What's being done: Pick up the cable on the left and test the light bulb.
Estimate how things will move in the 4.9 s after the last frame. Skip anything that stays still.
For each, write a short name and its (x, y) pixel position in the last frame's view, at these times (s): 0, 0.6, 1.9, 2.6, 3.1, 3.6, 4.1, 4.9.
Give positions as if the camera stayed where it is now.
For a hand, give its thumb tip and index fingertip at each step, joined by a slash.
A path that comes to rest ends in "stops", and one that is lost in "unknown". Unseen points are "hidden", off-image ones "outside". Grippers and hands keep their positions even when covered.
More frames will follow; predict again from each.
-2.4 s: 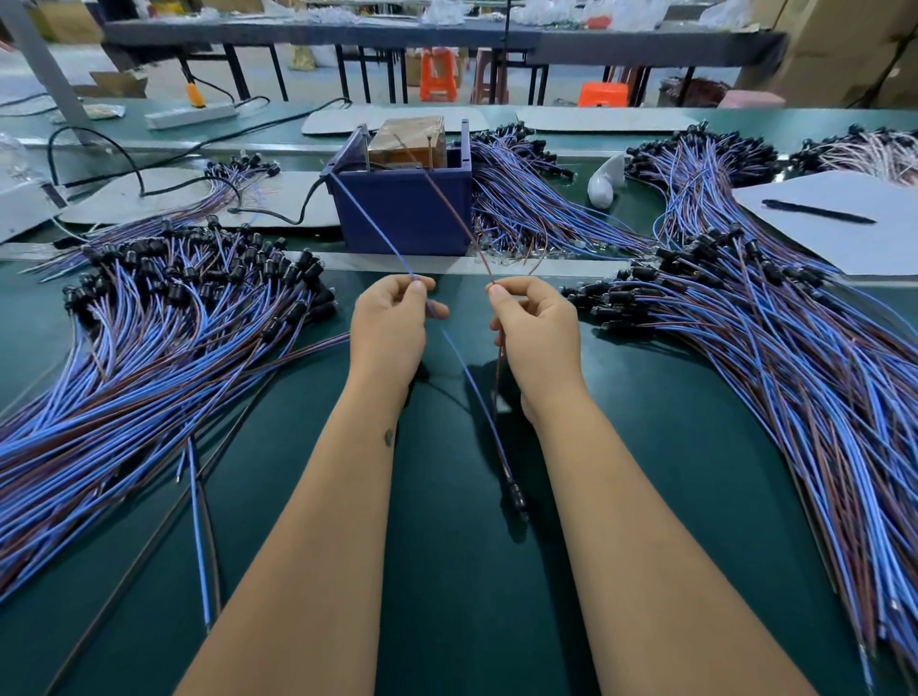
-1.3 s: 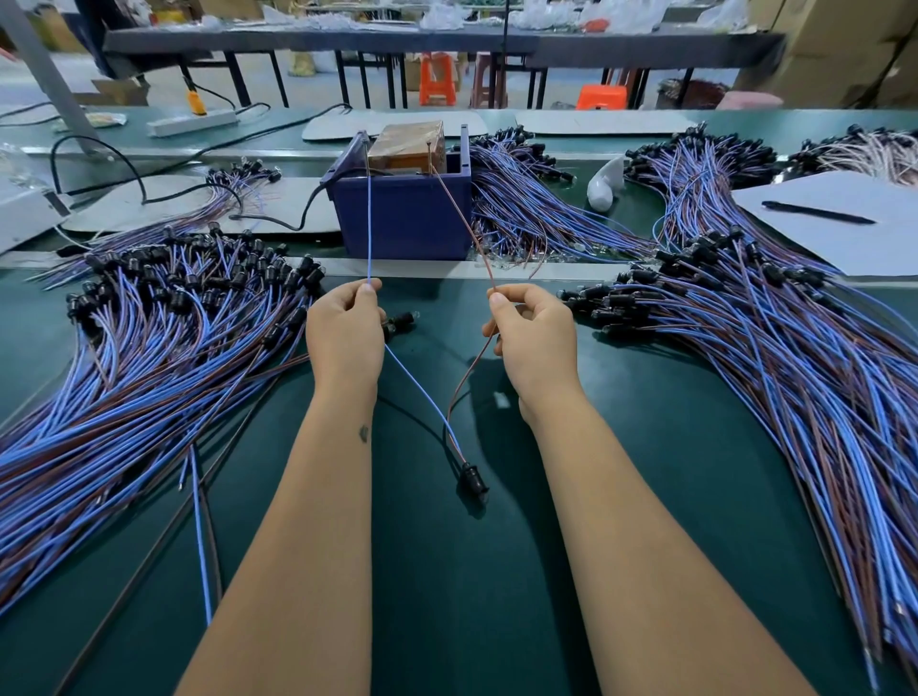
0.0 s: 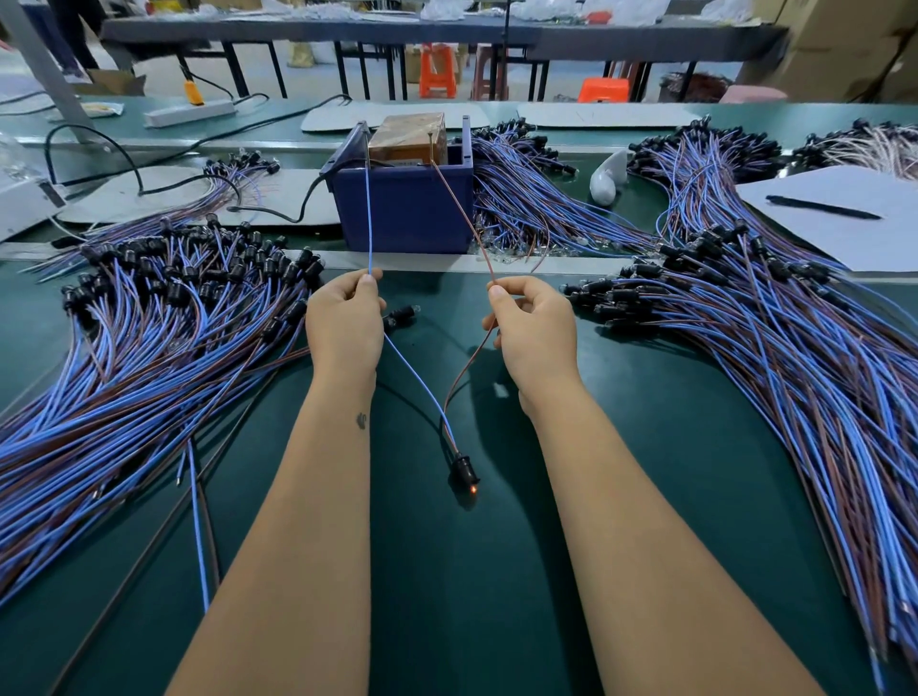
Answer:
blue and brown cable with bulb socket: (390, 342) (393, 344) (472, 327) (655, 390) (800, 332) hidden hidden hidden
blue and brown cable with bulb socket: hidden hidden hidden (282, 365) (282, 365) (281, 369) (341, 312) (488, 277)
left hand: (360, 277)/(382, 268) (368, 275)/(387, 267) (447, 313)/(453, 313) (641, 445)/(674, 432) (506, 342)/(526, 311) (370, 325)/(372, 308) (437, 274)/(460, 257) (438, 287)/(465, 298)
right hand: (496, 287)/(486, 289) (497, 286)/(487, 288) (527, 280)/(507, 275) (642, 288)/(621, 268) (691, 299)/(690, 265) (474, 319)/(454, 318) (482, 288)/(448, 300) (501, 286)/(484, 288)

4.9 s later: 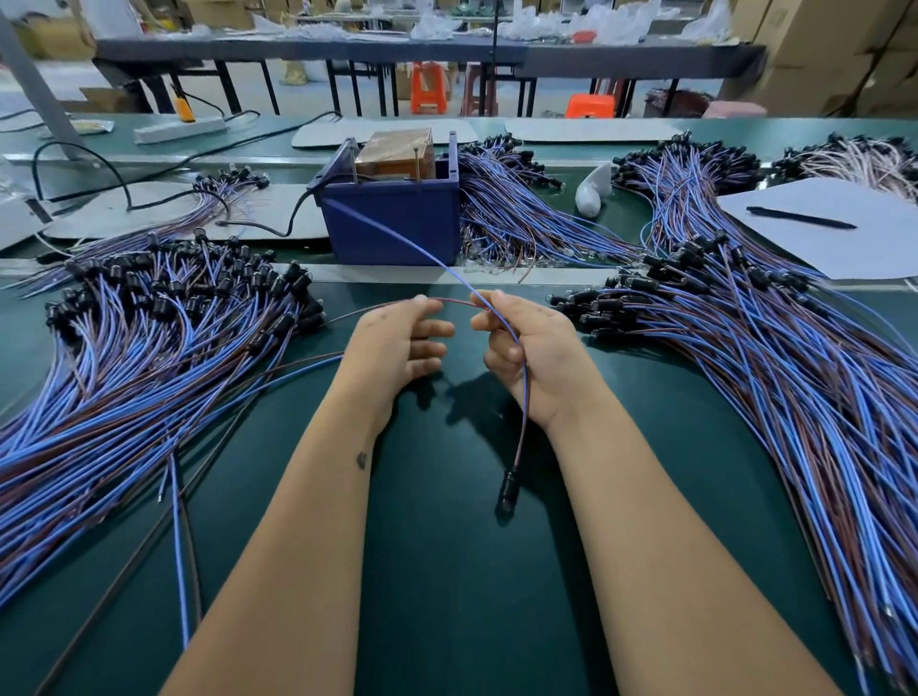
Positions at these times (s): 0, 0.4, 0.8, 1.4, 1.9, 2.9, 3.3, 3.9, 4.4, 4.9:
blue and brown cable with bulb socket: (470, 288) (452, 347) (436, 353) (405, 338) (364, 339) (417, 348) (394, 313) (428, 273) (472, 344) (607, 454)
left hand: (424, 299)/(451, 310) (443, 315)/(448, 297) (422, 311)/(441, 293) (385, 292)/(398, 272) (342, 293)/(354, 269) (419, 300)/(437, 300) (370, 269)/(373, 270) (366, 283)/(373, 283) (484, 339)/(498, 344) (615, 425)/(619, 426)
right hand: (487, 298)/(470, 299) (448, 329)/(450, 314) (462, 328)/(454, 322) (478, 311)/(461, 303) (487, 293)/(470, 282) (430, 325)/(413, 314) (415, 327)/(414, 364) (499, 271)/(495, 283) (547, 313)/(505, 292) (626, 285)/(593, 289)

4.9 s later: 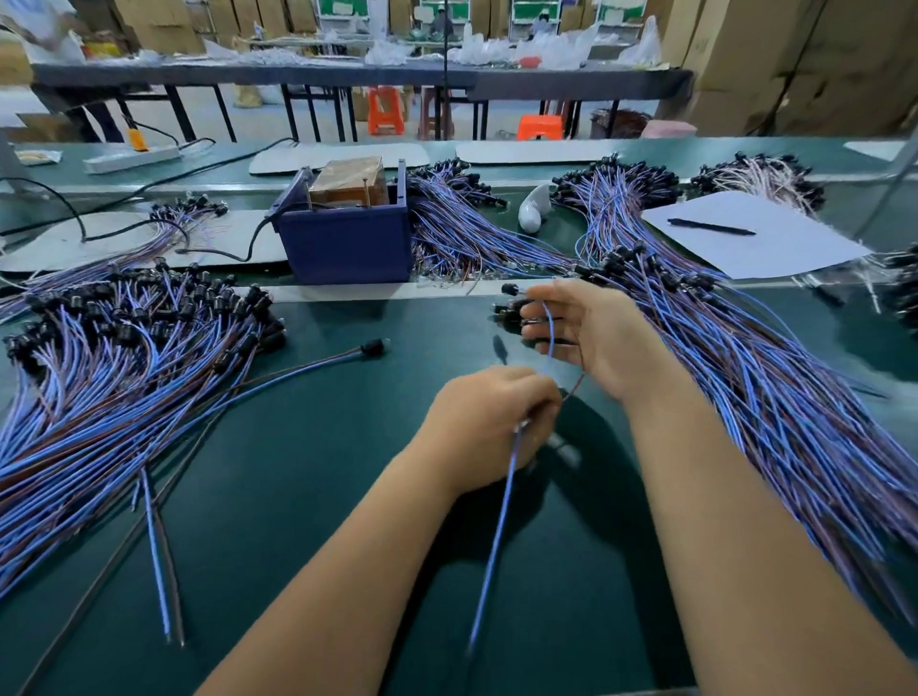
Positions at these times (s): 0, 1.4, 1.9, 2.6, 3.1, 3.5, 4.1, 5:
blue and brown cable with bulb socket: (237, 399) (260, 405) (333, 317) (391, 332) (371, 346) (348, 383) (343, 383) (338, 377)
left hand: (543, 411)/(546, 411) (369, 321)/(373, 303) (429, 329)/(462, 312) (376, 314)/(390, 315) (371, 313)/(381, 302) (334, 314)/(346, 307) (322, 329)/(331, 307) (314, 319)/(317, 298)
right hand: (548, 292)/(522, 297) (444, 334)/(422, 332) (450, 308)/(426, 316) (407, 344)/(400, 333) (403, 330)/(395, 339) (424, 315)/(414, 321) (432, 319)/(421, 316) (430, 315)/(418, 312)

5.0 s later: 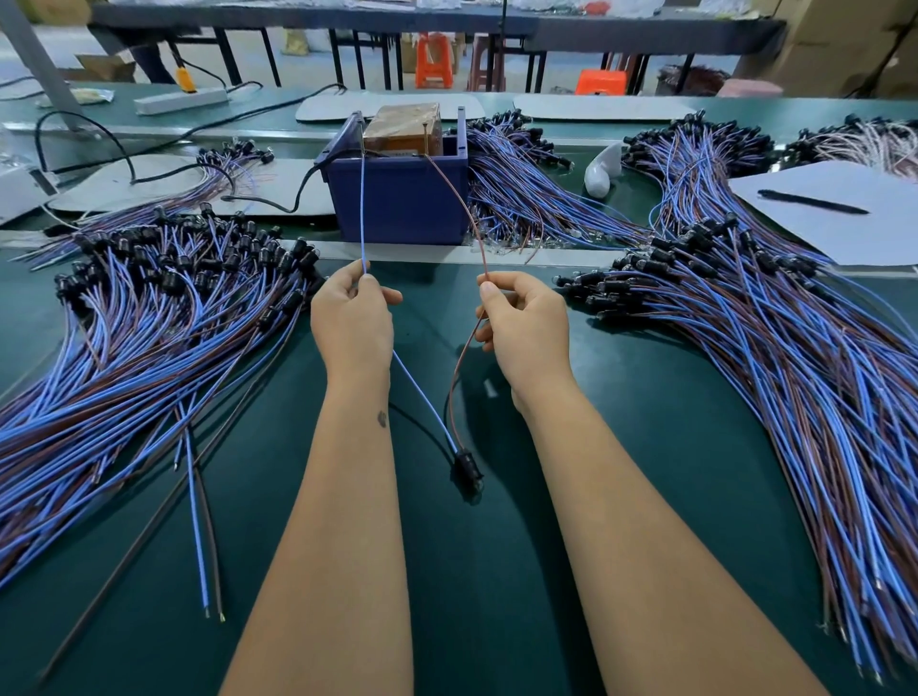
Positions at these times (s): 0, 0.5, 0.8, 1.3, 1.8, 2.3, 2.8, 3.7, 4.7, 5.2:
blue and brown cable with bulb socket: (393, 349) (392, 348) (392, 348) (392, 350) (438, 315) (418, 271) (465, 309) (804, 341) hidden hidden
blue and brown cable with bulb socket: hidden hidden hidden hidden hidden hidden hidden hidden (222, 375) (357, 326)
left hand: (363, 280)/(367, 257) (363, 280)/(367, 258) (364, 280)/(371, 258) (364, 279)/(375, 257) (443, 276)/(458, 270) (371, 244)/(381, 242) (441, 290)/(456, 295) (631, 413)/(682, 428) (316, 293)/(319, 282) (499, 291)/(532, 294)
right hand: (490, 285)/(478, 280) (490, 284)/(478, 279) (489, 283)/(477, 280) (487, 283)/(476, 280) (458, 289)/(445, 282) (443, 306)/(444, 321) (524, 266)/(521, 249) (695, 267)/(681, 245) (456, 305)/(435, 305) (491, 269)/(460, 281)

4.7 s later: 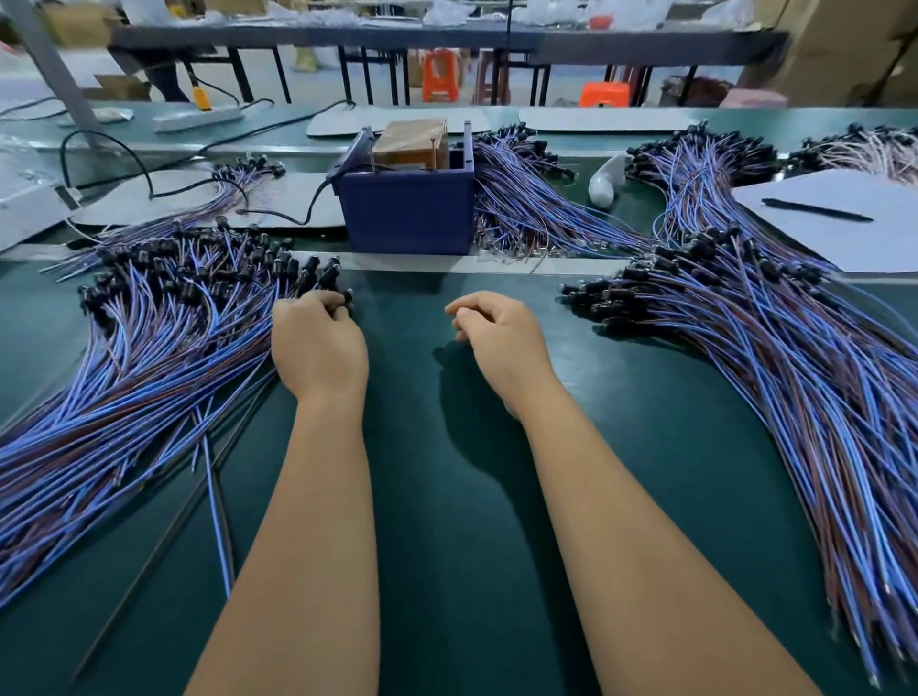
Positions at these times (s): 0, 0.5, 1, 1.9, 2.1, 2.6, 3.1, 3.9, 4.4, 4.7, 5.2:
blue and brown cable with bulb socket: (237, 382) (368, 334) (502, 278) (458, 305) (462, 305) (462, 305) (423, 348) (408, 353) (401, 356) stops
left hand: (327, 302)/(331, 292) (506, 299)/(538, 301) (516, 346)/(538, 361) (443, 289)/(463, 294) (457, 297)/(471, 303) (456, 298)/(471, 308) (409, 292)/(430, 289) (382, 296)/(406, 287) (364, 303)/(383, 287) stops
right hand: (464, 313)/(443, 314) (497, 278)/(467, 290) (508, 288)/(499, 276) (463, 323)/(463, 320) (461, 311)/(461, 324) (468, 312)/(459, 321) (489, 291)/(482, 295) (494, 289)/(486, 295) (493, 290)/(482, 295) (490, 291)/(480, 294) (485, 294)/(475, 295)

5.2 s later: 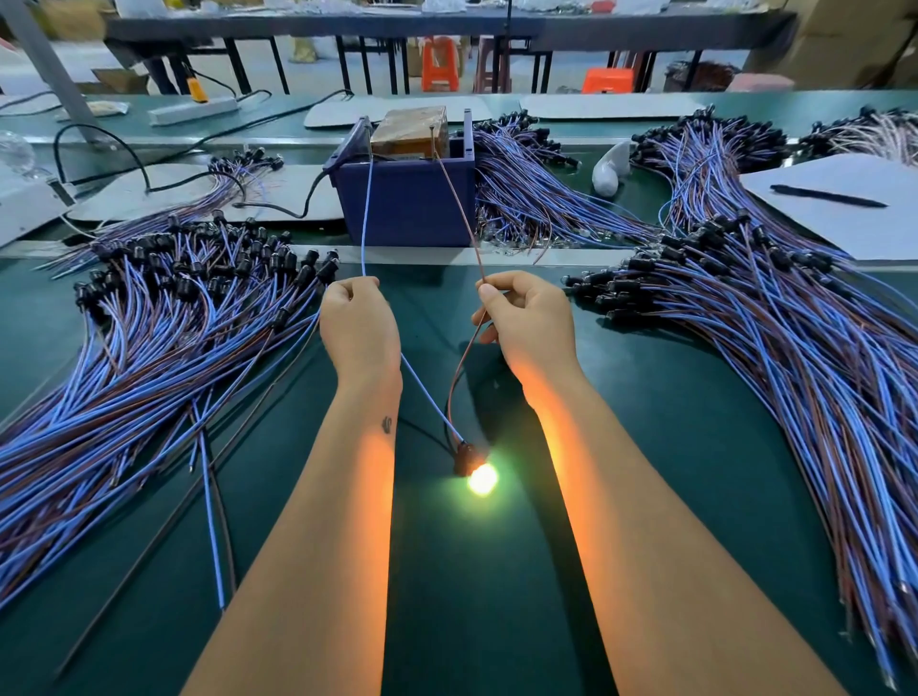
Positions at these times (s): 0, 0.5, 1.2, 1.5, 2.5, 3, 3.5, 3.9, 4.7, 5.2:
blue and brown cable with bulb socket: (402, 353) (401, 338) (410, 274) (431, 281) (796, 373) hidden hidden hidden hidden hidden
blue and brown cable with bulb socket: hidden hidden hidden hidden hidden hidden (223, 375) (224, 374) (396, 284) (495, 270)
left hand: (362, 295)/(379, 281) (376, 285)/(392, 279) (382, 259)/(390, 260) (368, 274)/(373, 274) (669, 427)/(748, 393) (369, 312)/(379, 285) (324, 311)/(308, 294) (317, 297)/(303, 289) (489, 279)/(507, 332) (481, 287)/(491, 323)
right hand: (487, 286)/(477, 288) (492, 278)/(482, 280) (442, 330)/(442, 344) (514, 277)/(494, 263) (761, 256)/(721, 233) (511, 300)/(491, 290) (475, 311)/(452, 313) (471, 313)/(447, 316) (509, 274)/(482, 279) (500, 284)/(498, 266)

